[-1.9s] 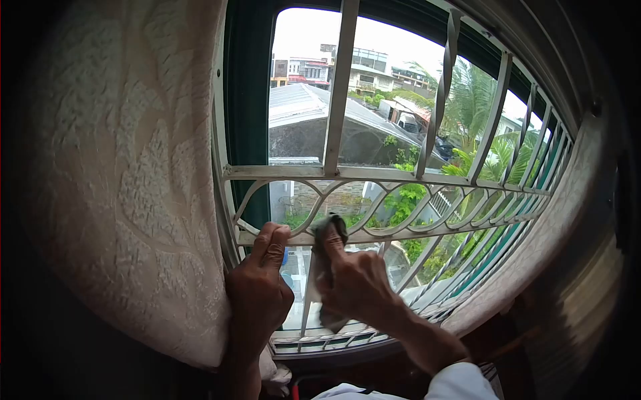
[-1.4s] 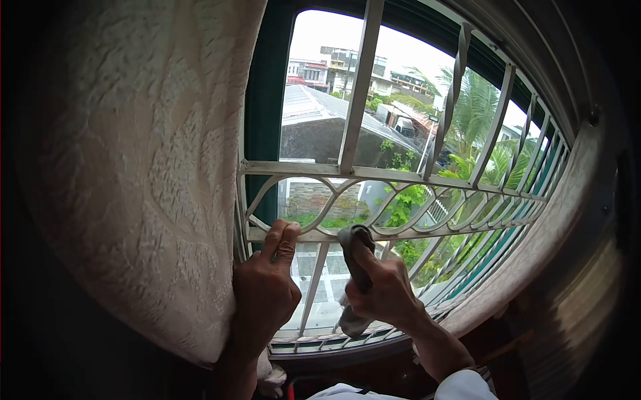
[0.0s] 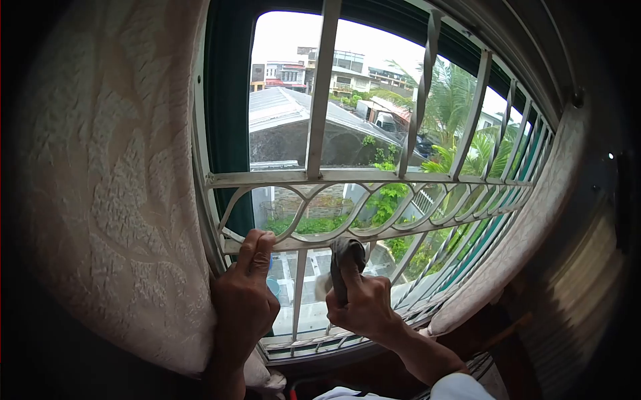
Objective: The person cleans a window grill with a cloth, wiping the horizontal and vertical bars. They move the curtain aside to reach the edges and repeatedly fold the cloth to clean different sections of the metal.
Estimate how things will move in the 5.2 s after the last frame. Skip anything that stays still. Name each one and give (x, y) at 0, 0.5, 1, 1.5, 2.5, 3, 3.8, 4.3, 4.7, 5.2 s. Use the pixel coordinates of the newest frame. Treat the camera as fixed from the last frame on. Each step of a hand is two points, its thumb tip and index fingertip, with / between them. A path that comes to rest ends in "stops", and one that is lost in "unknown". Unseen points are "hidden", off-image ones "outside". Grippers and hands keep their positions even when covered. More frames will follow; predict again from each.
grey cleaning cloth: (342, 268) (335, 281) (335, 283) (363, 260) (357, 284) (392, 226) (384, 323) (378, 330) (380, 333) (406, 317)
left hand: (251, 274)/(270, 234) (253, 274)/(271, 231) (253, 275)/(265, 227) (255, 275)/(270, 231) (252, 273)/(268, 231) (251, 274)/(269, 230) (364, 321)/(348, 302) (348, 338)/(334, 321) (370, 328)/(368, 323) (385, 310)/(377, 307)
right hand: (333, 291)/(343, 241) (327, 280)/(342, 234) (344, 264)/(351, 212) (356, 266)/(365, 217) (344, 262)/(346, 221) (399, 251)/(394, 202) (403, 333)/(384, 291) (406, 329)/(396, 292) (397, 340)/(390, 326) (435, 310)/(412, 302)

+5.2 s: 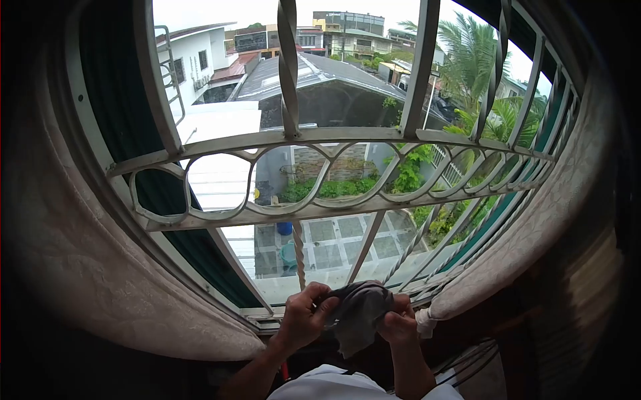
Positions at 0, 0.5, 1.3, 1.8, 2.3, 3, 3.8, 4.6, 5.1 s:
grey cleaning cloth: (358, 313) (377, 274) (370, 168) (313, 228) (329, 274) (338, 259) (338, 285) (396, 306) (377, 312)
left hand: (337, 299)/(330, 294) (253, 252)/(231, 219) (235, 262)/(233, 205) (236, 264)/(232, 203) (231, 267)/(231, 205) (234, 264)/(235, 202) (251, 277)/(242, 240) (355, 317)/(353, 306) (384, 286)/(382, 288)
right hand: (389, 314)/(366, 296) (366, 259)/(393, 218) (377, 185)/(377, 157) (319, 244)/(308, 204) (357, 235)/(347, 209) (371, 237)/(364, 200) (382, 262)/(367, 248) (429, 282)/(425, 299) (413, 305)/(408, 303)

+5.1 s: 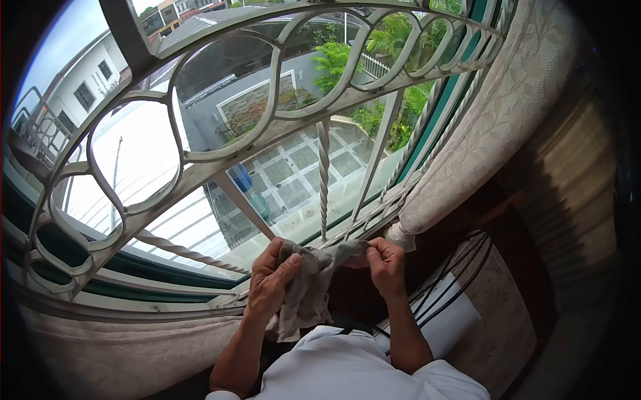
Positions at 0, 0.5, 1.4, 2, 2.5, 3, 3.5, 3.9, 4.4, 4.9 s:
grey cleaning cloth: (312, 277) (332, 267) (205, 259) (220, 235) (195, 222) (223, 287) (291, 268) (290, 277) (333, 270) (325, 261)
left hand: (299, 251)/(301, 252) (271, 250)/(275, 250) (182, 293)/(152, 280) (137, 266)/(104, 221) (143, 271)/(98, 212) (137, 279)/(77, 244) (247, 266)/(247, 265) (231, 246)/(234, 249) (315, 273)/(306, 253) (305, 265)/(307, 244)
right hand: (361, 248)/(355, 247) (398, 235)/(392, 227) (215, 264)/(163, 227) (232, 243)/(190, 191) (218, 227)/(152, 163) (241, 262)/(215, 228) (337, 238)/(331, 224) (338, 273)/(335, 254) (352, 262)/(341, 238) (329, 275)/(327, 246)

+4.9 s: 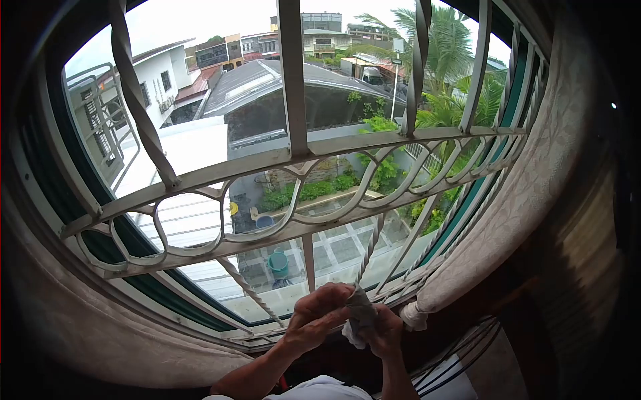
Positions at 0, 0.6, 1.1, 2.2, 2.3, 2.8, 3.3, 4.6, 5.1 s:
grey cleaning cloth: (359, 314) (348, 290) (311, 217) (365, 229) (337, 246) (312, 201) (365, 222) (389, 292) (361, 299)
left hand: (348, 311)/(353, 296) (334, 331)/(343, 314) (269, 270)/(264, 225) (260, 279)/(266, 226) (261, 279)/(265, 226) (261, 280)/(262, 226) (266, 279)/(266, 223) (294, 289)/(288, 263) (357, 303)/(353, 296)
right hand: (356, 328)/(358, 305) (343, 300)/(355, 272) (319, 219)/(310, 196) (365, 235)/(371, 208) (346, 258)/(343, 230) (321, 224)/(305, 200) (365, 233)/(367, 202) (409, 257)/(394, 241) (371, 286)/(366, 268)

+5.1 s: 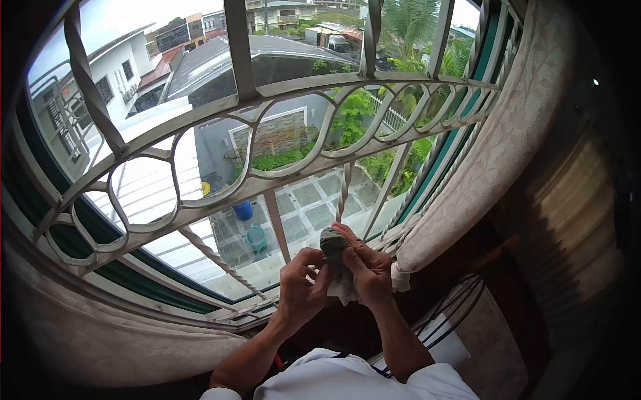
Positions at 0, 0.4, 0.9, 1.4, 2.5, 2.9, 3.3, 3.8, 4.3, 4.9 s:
grey cleaning cloth: (337, 260) (333, 272) (353, 282) (316, 299) (359, 215) (332, 194) (365, 208) (365, 202) (367, 171) (381, 198)
left hand: (333, 264)/(328, 257) (293, 260)/(295, 259) (323, 291)/(323, 287) (276, 266)/(274, 257) (286, 221)/(281, 173) (284, 215)/(285, 158) (280, 211)/(289, 164) stops
right hand: (346, 245)/(339, 226) (348, 273)/(350, 262) (376, 271)/(379, 270) (369, 312)/(363, 298) (343, 228)/(346, 203) (326, 209)/(323, 189) (353, 212)/(357, 197) (355, 202)/(360, 185) (375, 188)/(372, 164) (374, 174)/(370, 156)

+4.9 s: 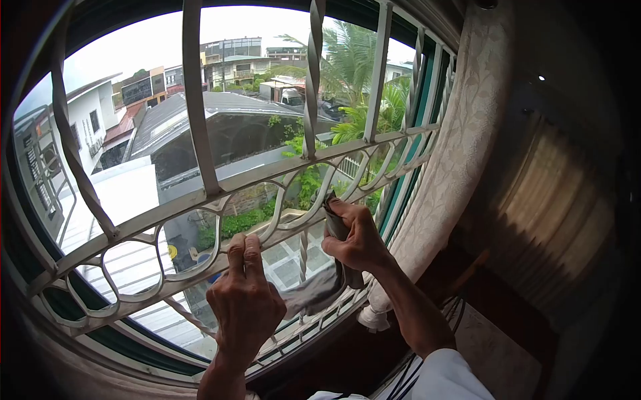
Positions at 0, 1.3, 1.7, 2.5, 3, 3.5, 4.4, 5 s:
grey cleaning cloth: (335, 255) (328, 240) (352, 246) (334, 338) (335, 352) (335, 341) (359, 330) (408, 201)
left hand: (253, 280)/(253, 236) (254, 282)/(253, 237) (253, 281)/(253, 235) (323, 348)/(320, 331) (324, 342)/(333, 332) (311, 349)/(306, 341) (351, 320)/(351, 307) (354, 227)/(350, 190)
right hand: (327, 236)/(322, 220) (325, 251)/(325, 235) (338, 251)/(344, 235) (351, 330)/(344, 328) (354, 334)/(347, 333) (357, 347)/(355, 340) (377, 326)/(367, 314) (413, 207)/(414, 194)

